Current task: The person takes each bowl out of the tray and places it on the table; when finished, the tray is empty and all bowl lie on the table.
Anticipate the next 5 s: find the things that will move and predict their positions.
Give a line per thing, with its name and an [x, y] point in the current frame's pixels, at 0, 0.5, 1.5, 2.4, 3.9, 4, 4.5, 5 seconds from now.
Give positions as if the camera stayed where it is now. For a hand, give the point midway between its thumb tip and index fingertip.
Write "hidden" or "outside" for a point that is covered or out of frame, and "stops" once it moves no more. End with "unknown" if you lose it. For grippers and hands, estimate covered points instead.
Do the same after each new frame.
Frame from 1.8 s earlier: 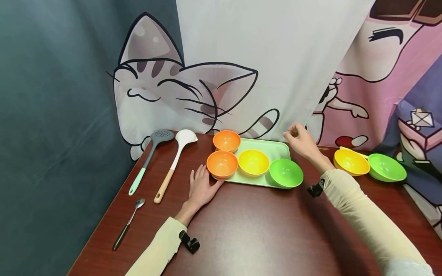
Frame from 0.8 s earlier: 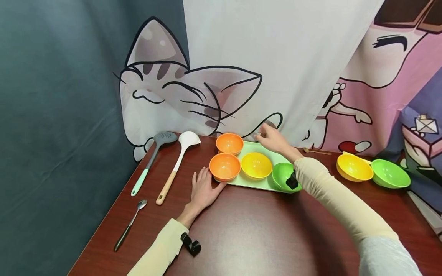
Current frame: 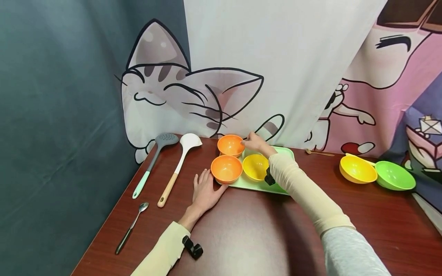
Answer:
orange plastic bowl: [231, 146] [231, 146] [234, 140] [248, 132] [280, 137] [282, 138] [292, 141] [300, 146]
right hand: [244, 141] [242, 147] [245, 135] [259, 124] [293, 132] [294, 133] [307, 138] [315, 144]

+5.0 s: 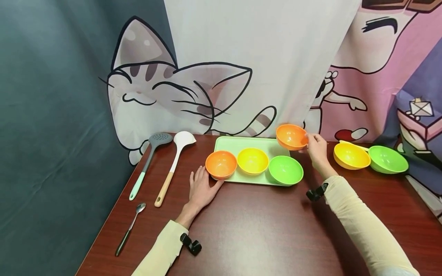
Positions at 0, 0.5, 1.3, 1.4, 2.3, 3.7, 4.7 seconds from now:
orange plastic bowl: [292, 137] [298, 143] [302, 146] [303, 146] [309, 151] [318, 152] [318, 151]
right hand: [307, 135] [312, 143] [318, 148] [318, 149] [325, 155] [333, 159] [334, 160]

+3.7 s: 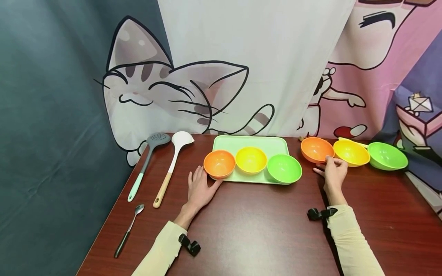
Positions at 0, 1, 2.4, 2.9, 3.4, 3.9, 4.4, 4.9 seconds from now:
right hand: [332, 157] [333, 157] [315, 162] [302, 164] [297, 166] [300, 166] stops

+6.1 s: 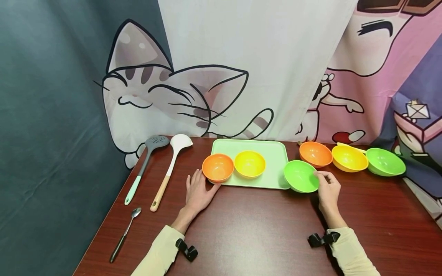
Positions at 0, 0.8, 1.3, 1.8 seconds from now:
green plastic bowl: [302, 176] [319, 180] [331, 183] [347, 186]
right hand: [316, 173] [336, 177] [348, 180] [366, 185]

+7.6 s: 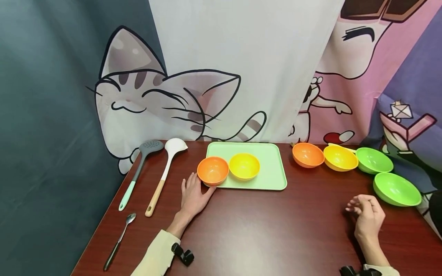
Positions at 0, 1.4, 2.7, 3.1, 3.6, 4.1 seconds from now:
right hand: [361, 198] [299, 176] [269, 166] [261, 161] [256, 163] [258, 166]

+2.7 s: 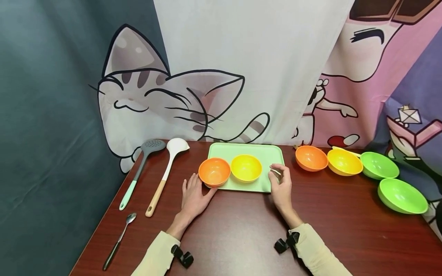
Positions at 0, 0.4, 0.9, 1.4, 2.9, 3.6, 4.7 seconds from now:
yellow plastic bowl: [247, 168] [247, 168] [247, 168] [247, 169] [247, 178] [243, 194] [260, 206]
right hand: [272, 169] [263, 163] [258, 165] [260, 168] [259, 171] [255, 183] [271, 195]

